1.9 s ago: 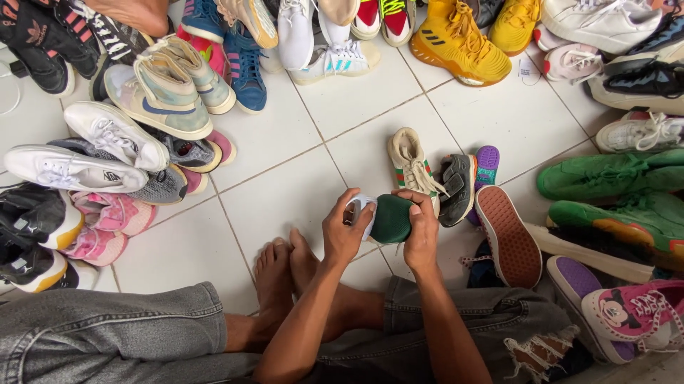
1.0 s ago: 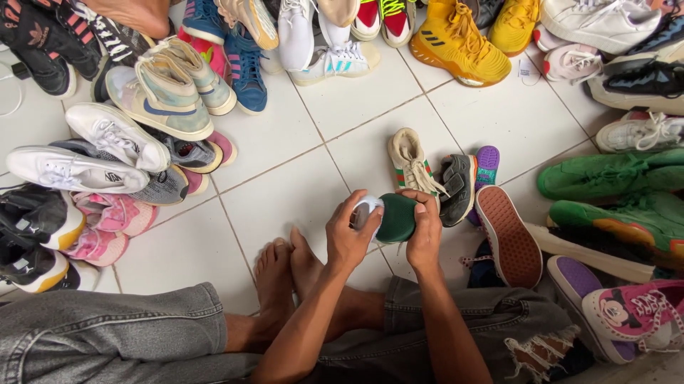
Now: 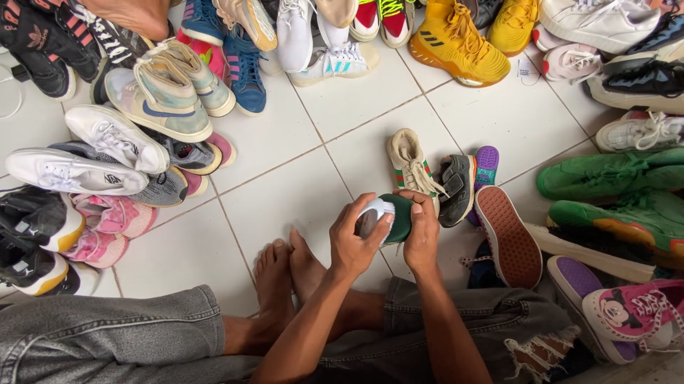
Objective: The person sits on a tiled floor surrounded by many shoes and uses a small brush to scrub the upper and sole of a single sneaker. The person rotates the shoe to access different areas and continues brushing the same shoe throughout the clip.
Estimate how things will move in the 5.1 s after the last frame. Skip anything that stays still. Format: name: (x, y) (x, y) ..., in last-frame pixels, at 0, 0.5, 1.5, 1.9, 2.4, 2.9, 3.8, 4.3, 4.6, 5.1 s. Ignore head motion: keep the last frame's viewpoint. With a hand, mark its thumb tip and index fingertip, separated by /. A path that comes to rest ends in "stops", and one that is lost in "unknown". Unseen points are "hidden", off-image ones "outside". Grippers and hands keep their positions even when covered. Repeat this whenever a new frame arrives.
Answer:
small white scrub brush with loop handle: (376, 219) (380, 219) (357, 217) (360, 216) (362, 211) (381, 215) (379, 211) (370, 215) (386, 216) (386, 221)
left hand: (391, 217)/(372, 194) (396, 220)/(378, 197) (368, 210)/(351, 196) (368, 208)/(353, 194) (380, 205)/(362, 188) (398, 213)/(380, 187) (396, 211)/(378, 187) (382, 209)/(365, 189) (405, 220)/(387, 192) (403, 223)/(384, 197)

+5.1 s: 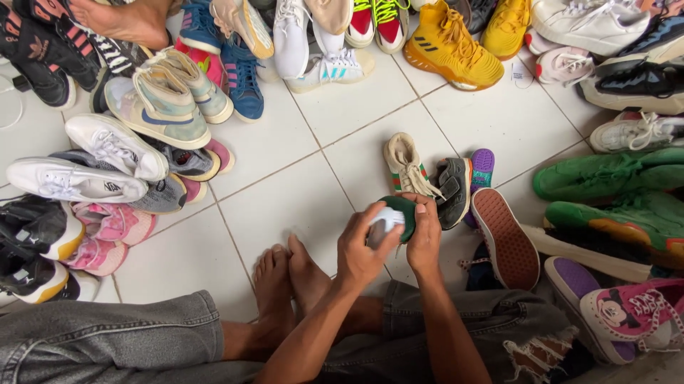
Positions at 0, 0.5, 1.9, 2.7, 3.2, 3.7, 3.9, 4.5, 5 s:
small white scrub brush with loop handle: (385, 225) (362, 230) (351, 211) (371, 222) (367, 219) (370, 219) (359, 217) (364, 215) (370, 219)
cream sneaker with green sole and red-green stripe: (402, 218) (392, 221) (388, 228) (407, 226) (405, 230) (407, 231) (401, 228) (405, 223) (409, 222)
left hand: (401, 227)/(382, 201) (373, 224)/(355, 206) (361, 203)/(349, 184) (387, 218)/(372, 192) (374, 212)/(359, 191) (386, 214)/(370, 191) (370, 209)/(357, 196) (372, 206)/(357, 191) (379, 210)/(362, 191)
right hand: (422, 205)/(404, 198) (420, 206)/(400, 196) (371, 252)/(385, 209) (394, 245)/(399, 204) (395, 248)/(398, 211) (398, 251)/(397, 211) (401, 248)/(401, 208) (400, 244)/(404, 206) (400, 242)/(405, 203)

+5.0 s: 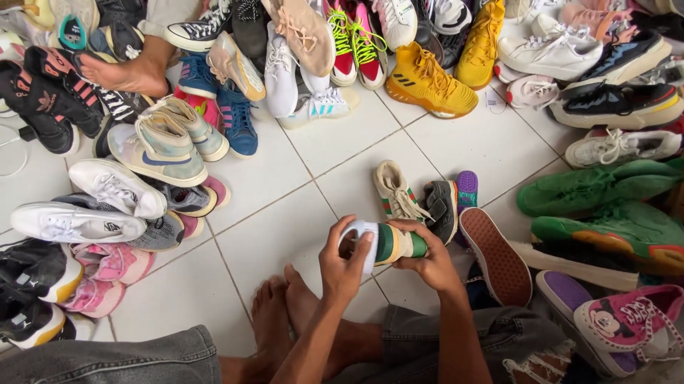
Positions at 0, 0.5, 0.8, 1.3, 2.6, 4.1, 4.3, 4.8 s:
left hand: (368, 235)/(352, 217) (381, 241)/(358, 218) (365, 239)/(348, 223) (365, 238)/(346, 222) (358, 235)/(343, 222) (373, 235)/(354, 218) stops
right hand: (392, 264)/(394, 226) (393, 262)/(397, 224) (393, 260)/(397, 222) (394, 259)/(398, 224) (391, 260)/(396, 225) (400, 262)/(409, 228) (397, 261)/(404, 225) (399, 253)/(409, 220)

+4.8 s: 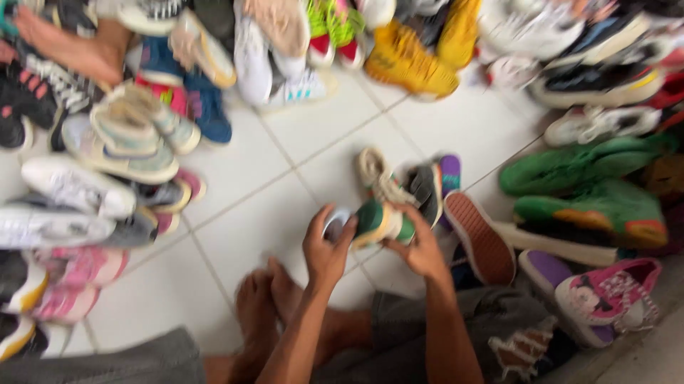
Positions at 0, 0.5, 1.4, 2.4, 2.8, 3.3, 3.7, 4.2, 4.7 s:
small white scrub brush with loop handle: (339, 224) (345, 220) (346, 223) (333, 228) (326, 233) (332, 233) (331, 225) (346, 221) (359, 221)
cream sneaker with green sole and red-green stripe: (382, 224) (383, 217) (382, 224) (379, 230) (378, 229) (380, 229) (382, 230) (383, 228) (378, 210)
left hand: (353, 221)/(331, 206) (363, 216)/(336, 198) (352, 216)/(329, 201) (339, 221)/(322, 209) (334, 228)/(319, 219) (333, 219)/(323, 216) (324, 210)/(319, 204) (356, 223)/(340, 195) (378, 225)/(351, 196)
right hand: (382, 242)/(391, 208) (373, 234)/(389, 200) (365, 242)/(393, 194) (387, 240)/(397, 203) (395, 236)/(401, 202) (385, 242)/(400, 205) (398, 217)/(395, 221) (365, 249)/(384, 196) (369, 217)/(378, 197)

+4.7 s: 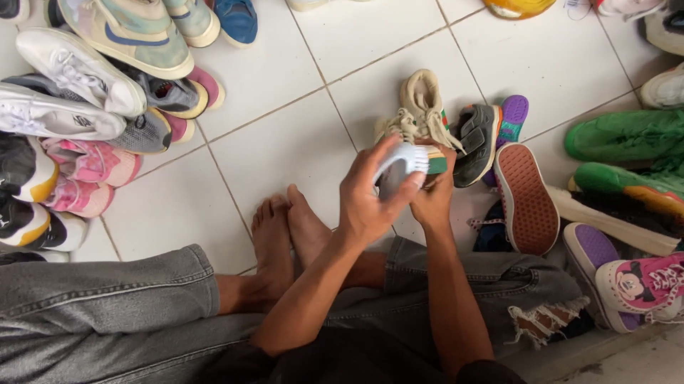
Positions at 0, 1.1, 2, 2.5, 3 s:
small white scrub brush with loop handle: (402, 169) (384, 168) (387, 172) (391, 181) (401, 189)
cream sneaker with green sole and red-green stripe: (421, 156) (431, 161) (443, 149) (446, 172) (460, 166)
left hand: (424, 176)/(398, 136) (405, 176)/(377, 132) (399, 168)/(379, 141) (403, 173)/(383, 148) (418, 197)/(400, 156)
right hand: (408, 162)/(423, 140) (416, 171)/(443, 170) (437, 172)/(488, 154) (484, 158)/(447, 140) (504, 155)/(463, 136)

